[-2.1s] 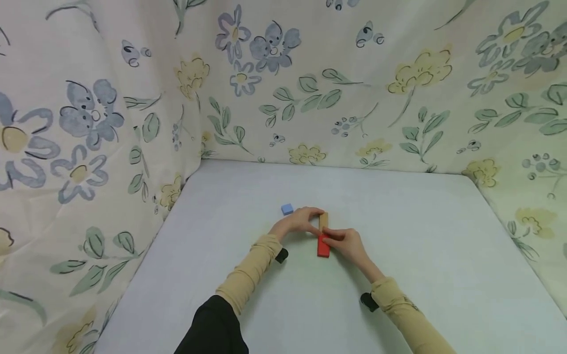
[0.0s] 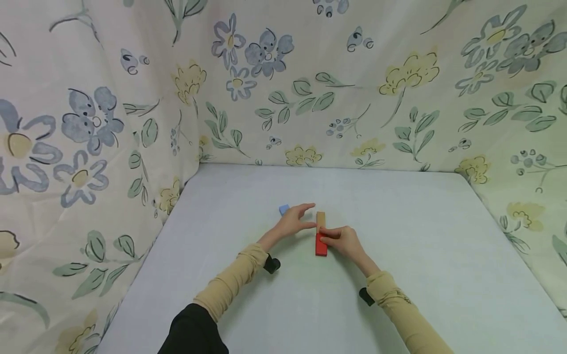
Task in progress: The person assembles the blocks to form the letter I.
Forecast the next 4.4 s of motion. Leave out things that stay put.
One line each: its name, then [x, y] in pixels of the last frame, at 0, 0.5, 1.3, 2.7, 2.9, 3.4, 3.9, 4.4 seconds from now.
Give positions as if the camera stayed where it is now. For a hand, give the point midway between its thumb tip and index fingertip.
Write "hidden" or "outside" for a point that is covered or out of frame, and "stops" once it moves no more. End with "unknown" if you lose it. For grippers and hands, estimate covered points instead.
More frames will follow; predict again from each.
left hand: [316, 215] [304, 204] [283, 207] [283, 212] stops

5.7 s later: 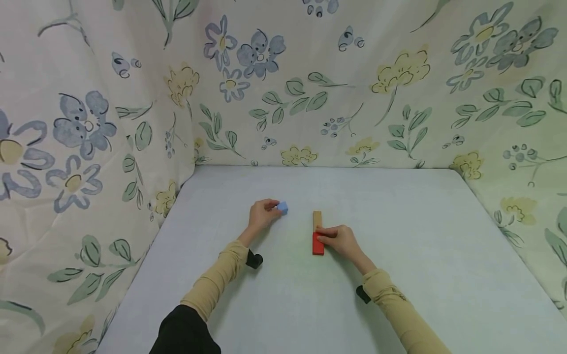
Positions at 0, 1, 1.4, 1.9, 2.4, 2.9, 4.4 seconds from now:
small blue block: [283, 206] [298, 193] [306, 193] [314, 193] [317, 194] [316, 202] [317, 203]
left hand: [280, 208] [295, 194] [304, 193] [311, 193] [314, 195] [314, 202] [313, 201]

